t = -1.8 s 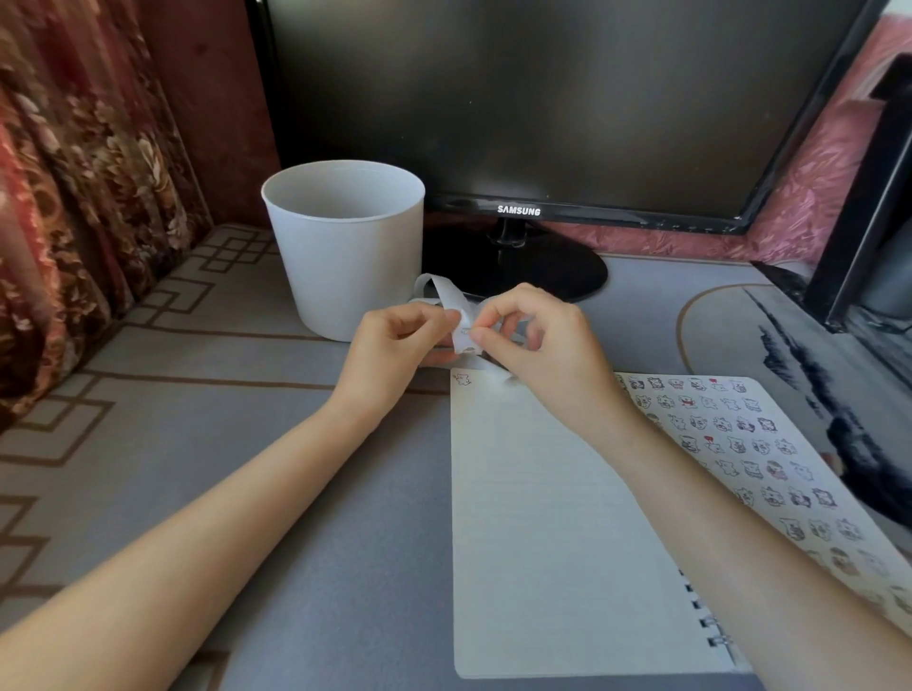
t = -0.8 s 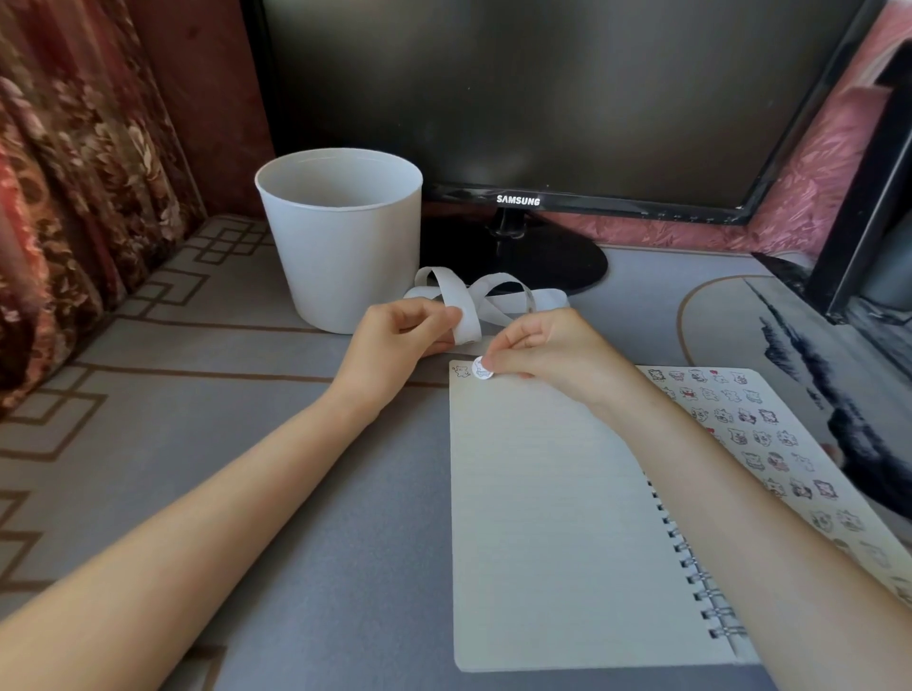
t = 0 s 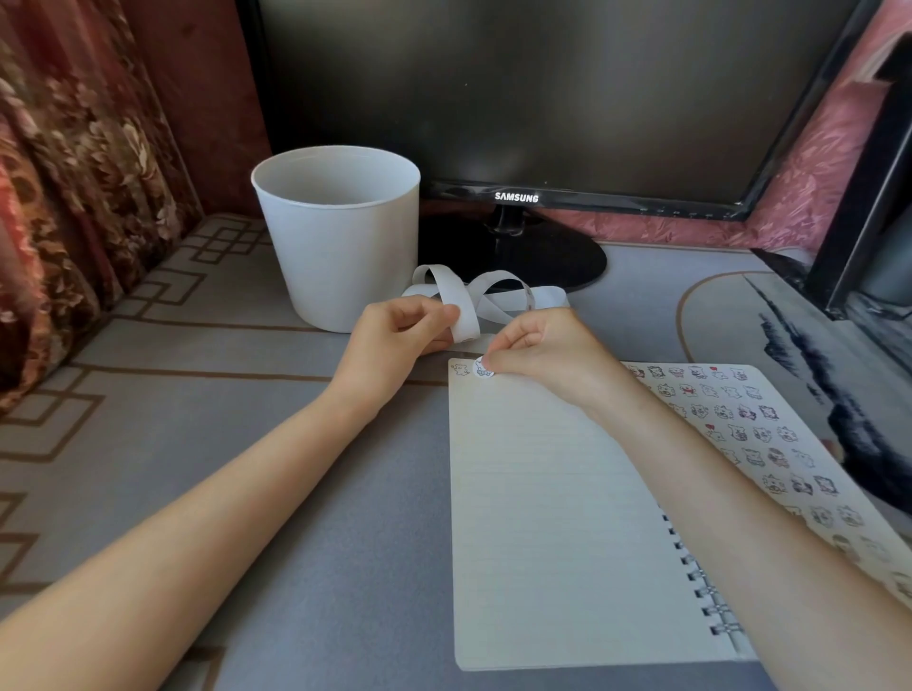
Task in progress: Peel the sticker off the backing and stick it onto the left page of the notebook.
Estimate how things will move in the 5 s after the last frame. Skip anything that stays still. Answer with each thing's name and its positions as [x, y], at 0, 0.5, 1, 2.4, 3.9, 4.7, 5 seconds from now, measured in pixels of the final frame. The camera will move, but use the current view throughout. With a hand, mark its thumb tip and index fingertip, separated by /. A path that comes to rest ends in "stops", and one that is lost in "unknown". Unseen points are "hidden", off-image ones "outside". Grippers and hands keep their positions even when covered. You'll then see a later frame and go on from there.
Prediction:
small round cartoon sticker: hidden hidden hidden [481, 316] [503, 366] stops
left hand: [453, 309]/[457, 331] [452, 308]/[458, 332] [452, 311]/[457, 332] [464, 305]/[476, 319] [462, 311]/[466, 334] stops
right hand: [478, 364]/[485, 359] [480, 361]/[487, 359] [477, 360]/[487, 347] [484, 312]/[482, 303] [495, 358]/[500, 361] stops

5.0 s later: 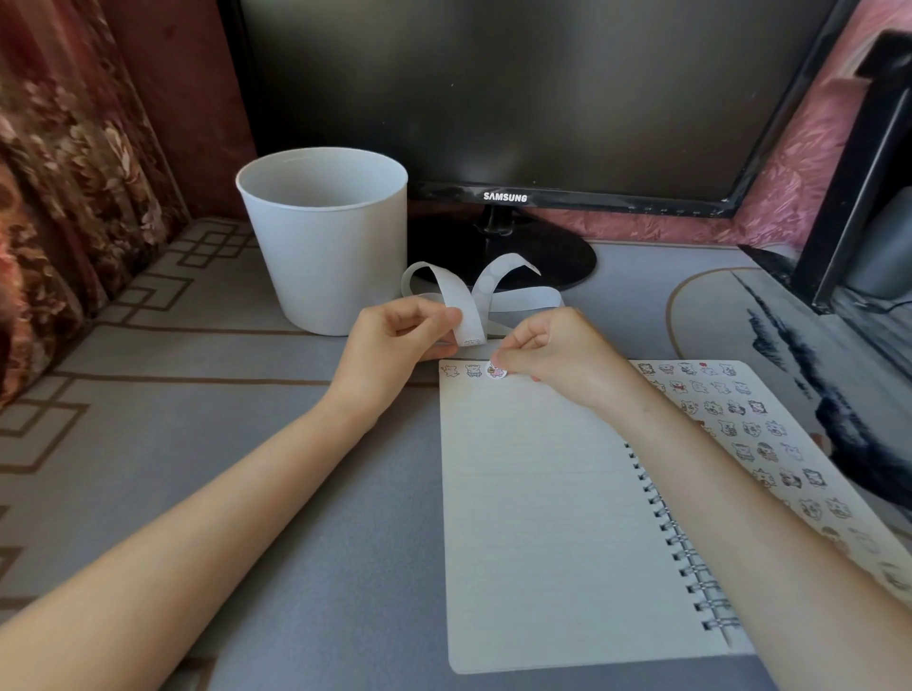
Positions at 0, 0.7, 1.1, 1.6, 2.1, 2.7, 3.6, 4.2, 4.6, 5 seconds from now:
white sticker backing strip: [460, 298] [460, 298] [460, 298] [460, 298] [463, 292] [467, 280] [457, 285] stops
small round cartoon sticker: hidden hidden hidden hidden hidden [479, 319] [481, 308] [518, 368] stops
left hand: [452, 314]/[457, 337] [452, 314]/[458, 336] [453, 314]/[459, 335] [453, 315]/[458, 336] [451, 303]/[459, 322] [457, 299]/[472, 316] [448, 306]/[459, 319] [450, 310]/[459, 326] stops
right hand: [491, 361]/[492, 363] [490, 359]/[494, 363] [488, 358]/[493, 363] [489, 364]/[501, 355] [499, 348]/[498, 352] [481, 317]/[489, 298] [484, 309]/[487, 304] [513, 360]/[516, 362] stops

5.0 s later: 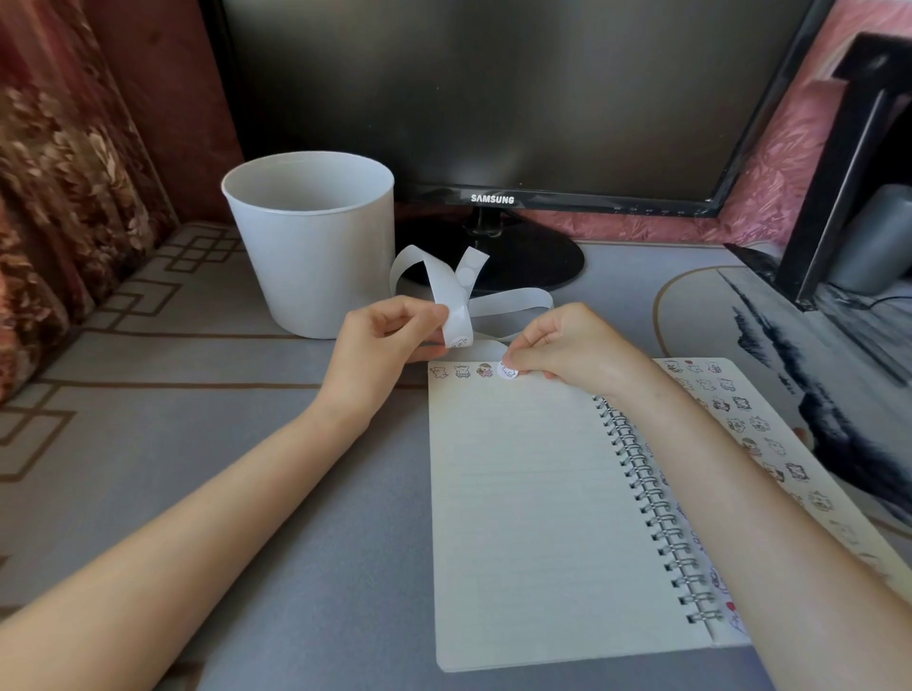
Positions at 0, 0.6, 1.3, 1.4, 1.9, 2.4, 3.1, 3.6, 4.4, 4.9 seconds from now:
small round cartoon sticker: hidden hidden hidden hidden hidden hidden [468, 316] [471, 318] [504, 323] [533, 366]
left hand: [439, 312]/[448, 329] [439, 312]/[449, 328] [440, 313]/[449, 329] [440, 312]/[449, 328] [440, 311]/[451, 325] [434, 298]/[447, 307] [452, 306]/[464, 314] [455, 310]/[467, 317] [437, 307]/[447, 317] [440, 309]/[451, 319]
right hand: [502, 364]/[505, 366] [501, 364]/[505, 365] [497, 363]/[509, 354] [498, 363]/[512, 354] [501, 361]/[510, 365] [461, 324]/[468, 310] [472, 312]/[466, 303] [470, 316]/[467, 309] [500, 318]/[506, 318] [525, 358]/[528, 359]

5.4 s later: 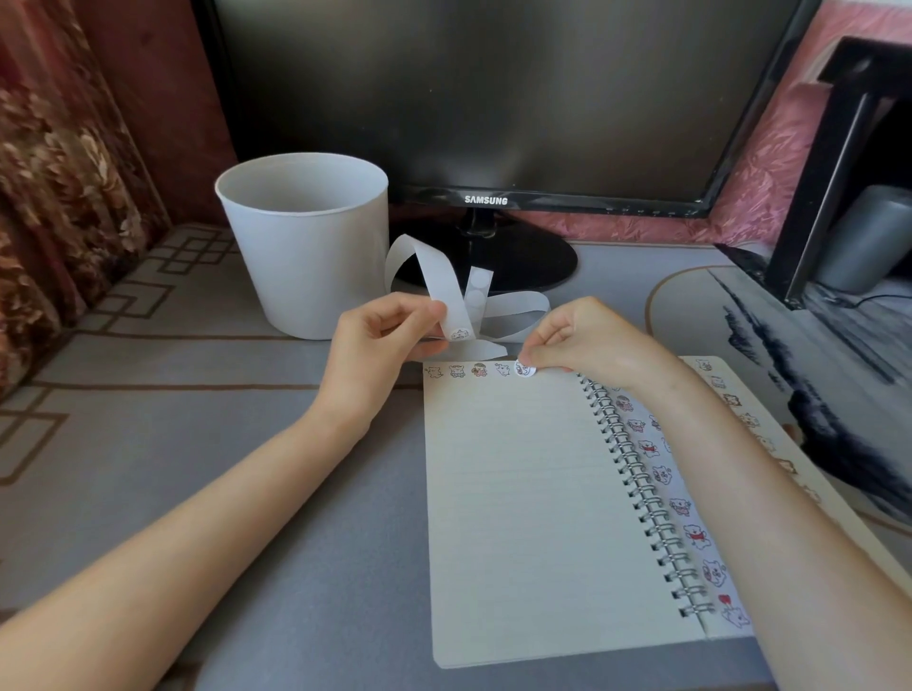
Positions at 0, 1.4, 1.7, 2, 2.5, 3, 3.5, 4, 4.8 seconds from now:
small round cartoon sticker: [460, 335] [461, 335] [461, 336] [461, 336] [456, 326] [462, 314] [465, 321] [468, 324] [536, 352]
left hand: [436, 310]/[447, 319] [439, 310]/[449, 319] [439, 310]/[452, 321] [439, 310]/[452, 321] [430, 298]/[443, 309] [431, 289]/[454, 306] [449, 311]/[465, 317] [449, 314]/[463, 321] [443, 319]/[454, 328]
right hand: [516, 365]/[518, 364] [514, 364]/[520, 356] [511, 372]/[521, 364] [523, 359]/[521, 364] [503, 301]/[505, 310] [471, 314]/[469, 307] [470, 316]/[467, 311] [466, 323]/[472, 321] [529, 347]/[536, 351]

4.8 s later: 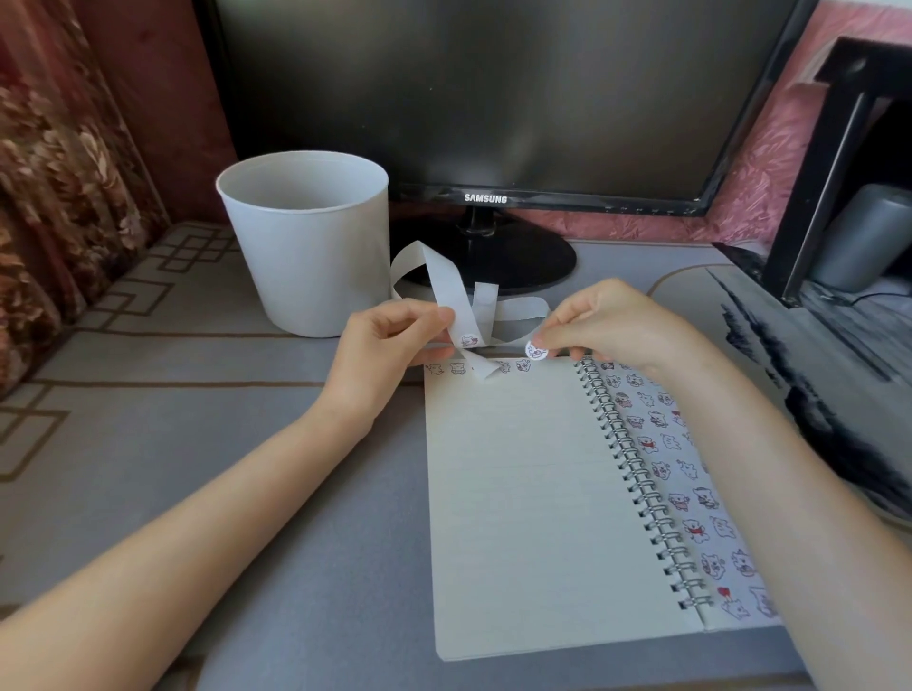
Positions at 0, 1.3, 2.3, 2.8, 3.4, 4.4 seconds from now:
small round cartoon sticker: [470, 341] [470, 341] [471, 340] [470, 341] [470, 339] [476, 323]
left hand: [443, 316]/[454, 325] [444, 317]/[453, 330] [446, 317]/[457, 330] [446, 316]/[458, 328] [446, 313]/[457, 328] [447, 298]/[467, 310]
right hand: [528, 344]/[536, 348] [538, 359]/[544, 361] [534, 359]/[547, 356] [551, 344]/[553, 350] [551, 341]/[554, 343] [482, 329]/[492, 306]

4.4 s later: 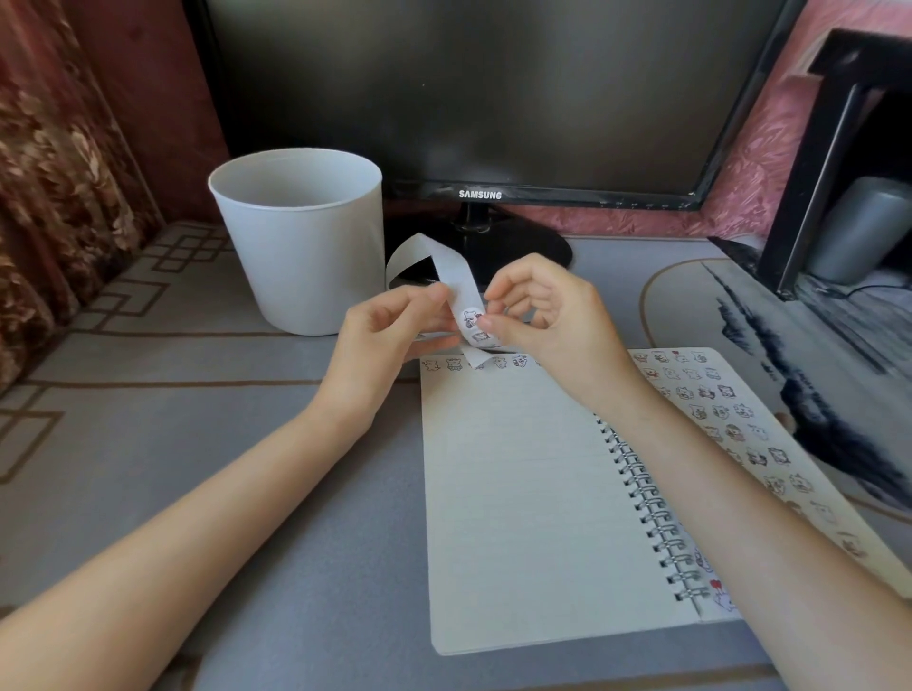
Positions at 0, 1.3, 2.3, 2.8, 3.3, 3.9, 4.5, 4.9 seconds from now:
white sticker backing strip: [463, 288] [456, 296] [453, 300] [445, 300] [437, 299] stops
small round cartoon sticker: [472, 319] [468, 337] [565, 349] [488, 358] [439, 377] stops
left hand: [442, 294]/[462, 306] [447, 311]/[461, 326] [444, 313]/[455, 334] [432, 308]/[445, 327] stops
right hand: [477, 325]/[487, 302] [472, 333]/[476, 332] [558, 349]/[563, 345] [486, 353]/[489, 354] [436, 372]/[438, 375] [428, 376]/[432, 375] stops

